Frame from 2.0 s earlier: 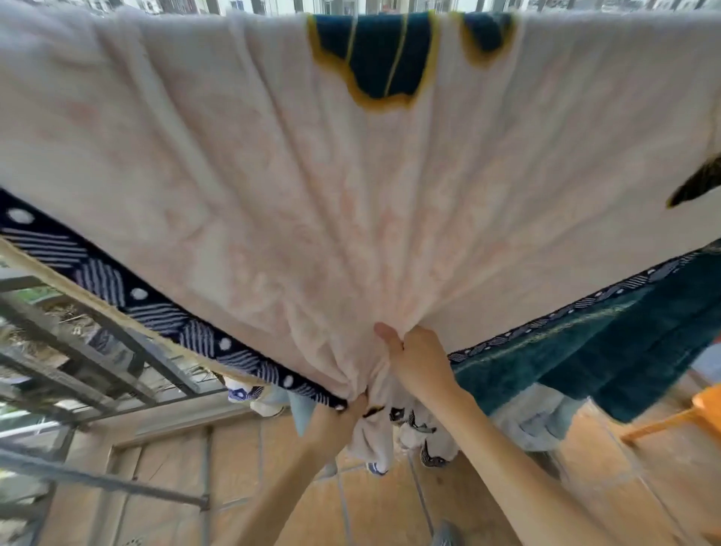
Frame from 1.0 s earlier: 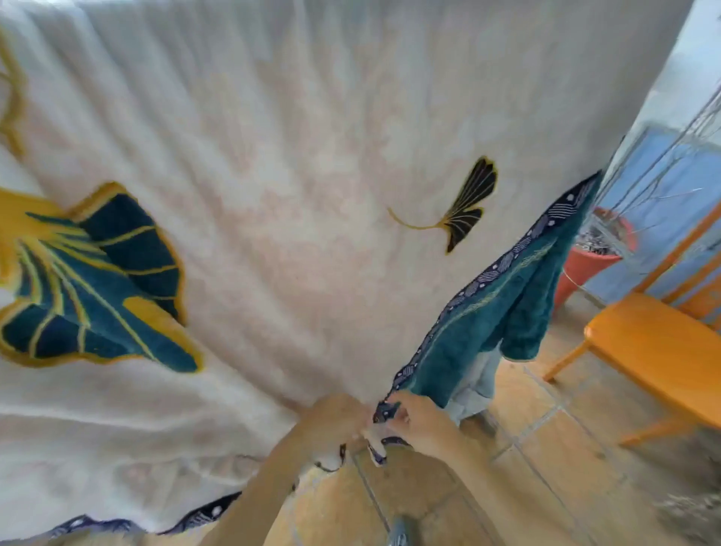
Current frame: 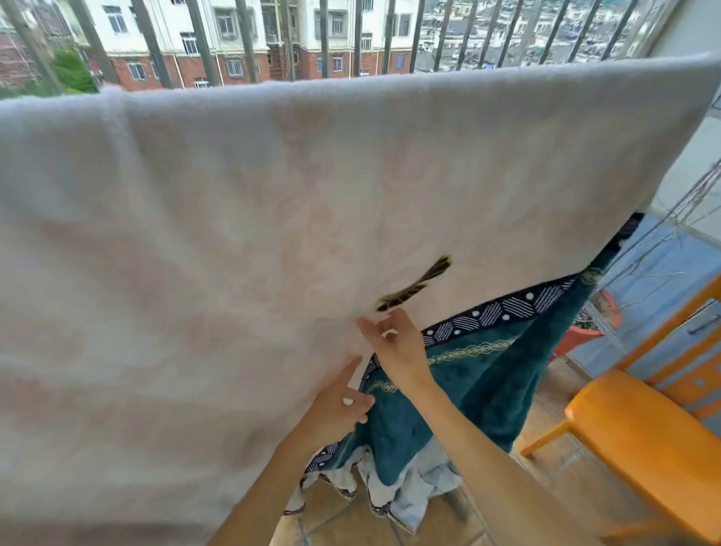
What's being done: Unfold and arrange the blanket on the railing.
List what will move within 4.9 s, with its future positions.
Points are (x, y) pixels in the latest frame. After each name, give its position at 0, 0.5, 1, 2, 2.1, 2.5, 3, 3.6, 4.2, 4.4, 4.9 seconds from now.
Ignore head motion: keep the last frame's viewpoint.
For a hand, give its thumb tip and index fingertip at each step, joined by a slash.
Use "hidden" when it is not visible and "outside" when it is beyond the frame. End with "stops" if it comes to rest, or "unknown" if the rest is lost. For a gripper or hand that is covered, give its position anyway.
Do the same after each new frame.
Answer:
pink and teal ginkgo-pattern blanket: (293, 276) (343, 263) (345, 269) (429, 268) (403, 267) (531, 266) (557, 258) (588, 207) (301, 370) (211, 434) outside
left hand: (373, 397)/(360, 354) (399, 382)/(390, 402) (411, 396)/(406, 428) (585, 360)/(550, 378) (666, 242)/(654, 244) (672, 83)/(663, 53) outside unknown
right hand: (357, 321)/(375, 323) (407, 373)/(443, 384) (408, 345)/(420, 367) (575, 318)/(576, 315) (592, 294)/(597, 274) (629, 258)/(620, 255) outside/(698, 180) outside (512, 61)/(497, 86) (518, 48)/(511, 68) (163, 231)/(237, 129)

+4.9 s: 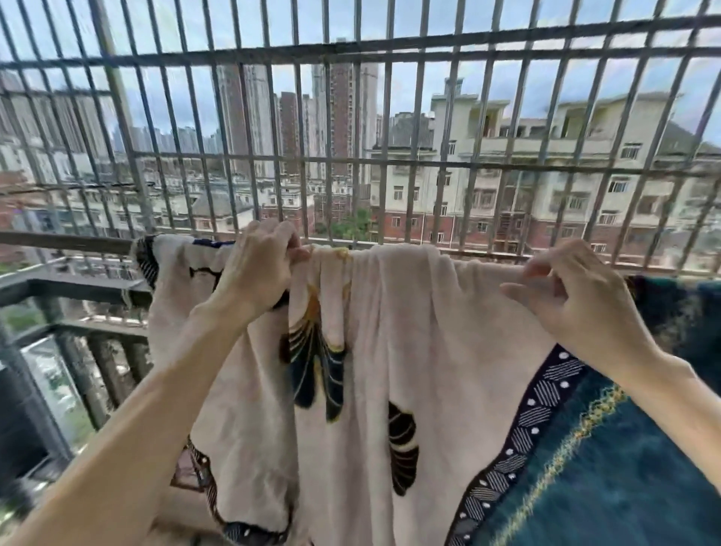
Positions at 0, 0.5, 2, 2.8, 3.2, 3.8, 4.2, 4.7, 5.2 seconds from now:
pink and teal ginkgo-pattern blanket: (417, 394) (420, 412) (425, 396) (365, 363) (296, 342) (196, 324) (87, 301) (68, 326) (126, 326)
left hand: (299, 250)/(296, 253) (350, 308)/(334, 316) (359, 545)/(349, 538) (225, 247)/(204, 239) (213, 245)/(202, 242) (77, 232)/(71, 240) outside outside outside
right hand: (502, 296)/(521, 278) (425, 325)/(463, 344) outside/(428, 541) (279, 243)/(286, 230) (247, 254)/(268, 249) (133, 224)/(146, 224) (5, 197)/(14, 198) outside outside

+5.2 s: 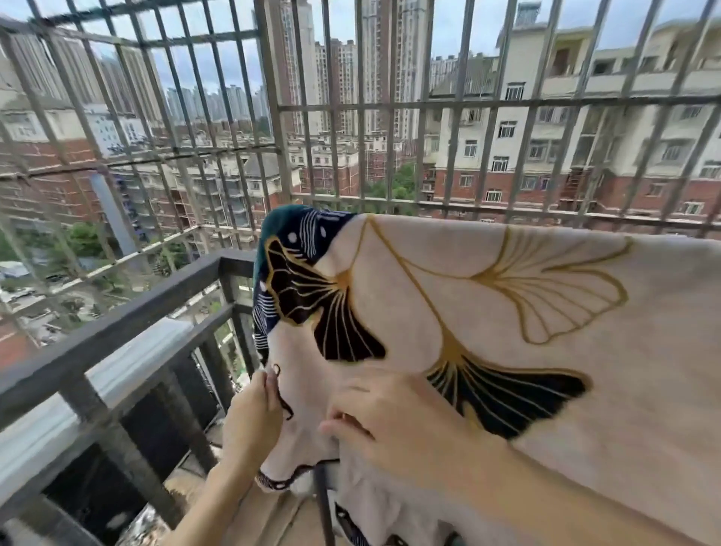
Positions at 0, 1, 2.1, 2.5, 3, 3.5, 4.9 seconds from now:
pink and teal ginkgo-pattern blanket: (530, 366) outside (682, 394) (614, 420) outside outside outside
left hand: (269, 374)/(271, 398) outside/(618, 528) outside outside outside outside outside
right hand: (325, 416)/(337, 423) outside outside outside outside outside outside

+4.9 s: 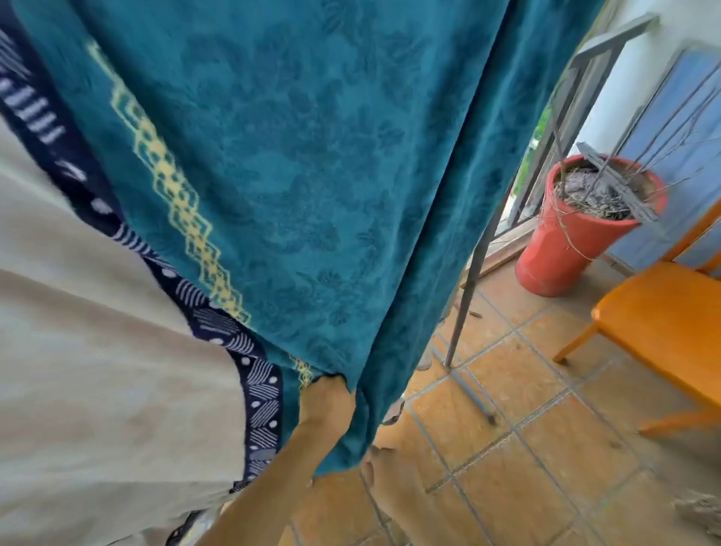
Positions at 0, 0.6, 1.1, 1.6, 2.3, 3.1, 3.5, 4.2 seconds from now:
pink and teal ginkgo-pattern blanket: (225, 270) (259, 202) (355, 30) outside (504, 59) (85, 372) outside outside
left hand: (349, 382)/(336, 391) (479, 263)/(461, 292) outside outside outside (200, 544)/(178, 519) outside outside
right hand: (371, 465)/(374, 471) (499, 301)/(497, 302) outside outside (601, 97)/(564, 116) (397, 378)/(394, 353) (205, 534)/(197, 514) outside

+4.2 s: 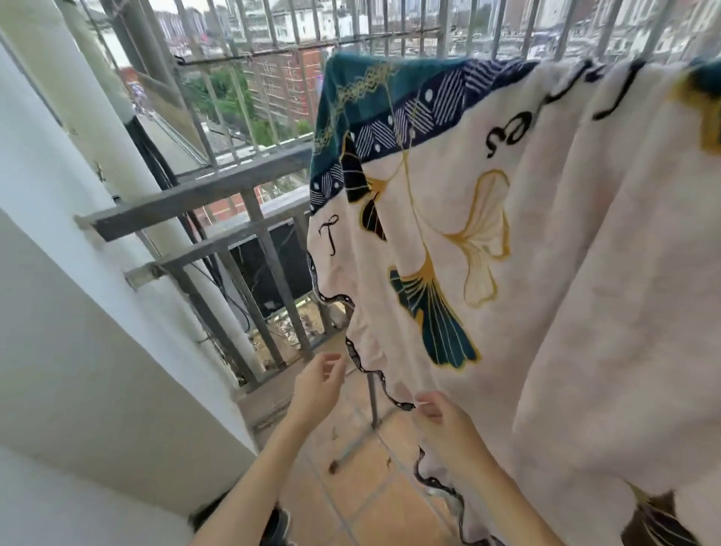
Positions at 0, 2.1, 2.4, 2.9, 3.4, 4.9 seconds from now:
pink and teal ginkgo-pattern blanket: (552, 281) (346, 166) (384, 183) (394, 167) (351, 149) (402, 228)
left hand: (345, 361)/(344, 361) (260, 124)/(264, 134) (278, 132)/(274, 153) (322, 79)/(321, 88) (287, 69)/(294, 79) (331, 288)/(324, 290)
right hand: (415, 411)/(413, 400) (313, 222)/(334, 242) (317, 115)/(337, 135) (322, 73)/(320, 100) (241, 69)/(249, 92) (361, 353)/(369, 370)

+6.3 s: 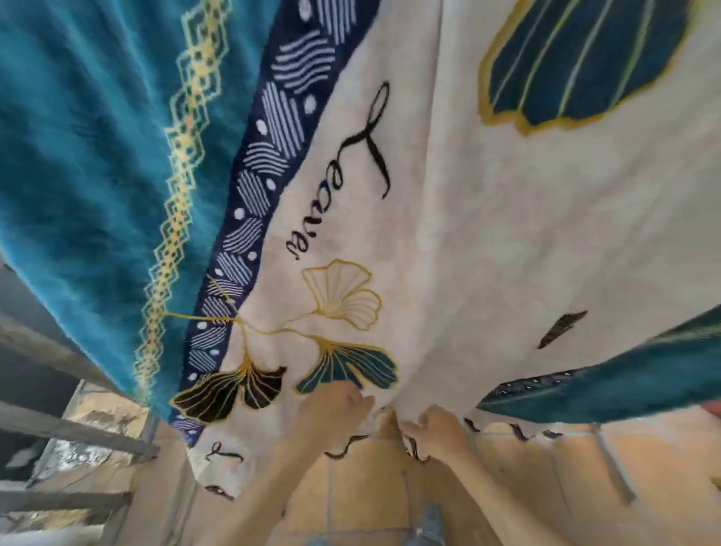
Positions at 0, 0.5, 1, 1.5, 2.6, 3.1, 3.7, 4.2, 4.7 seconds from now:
pink and teal ginkgo-pattern blanket: (394, 225) (486, 204) (538, 208) (488, 221) (570, 217) (565, 204) (512, 229) (473, 219) (434, 227)
left hand: (374, 395)/(361, 409) (428, 287)/(406, 306) (615, 323)/(531, 322) (487, 369)/(472, 371) (584, 343)/(550, 384) (526, 315)/(510, 283) (495, 401)/(479, 394) (434, 339)/(425, 362) (39, 164)/outside
right hand: (398, 417)/(419, 435) (564, 299)/(553, 289) (563, 320)/(557, 305) (488, 414)/(485, 416) (696, 290)/(685, 319) (610, 298)/(603, 299) (515, 369)/(519, 384) (479, 355)/(481, 352) (314, 142)/(296, 120)

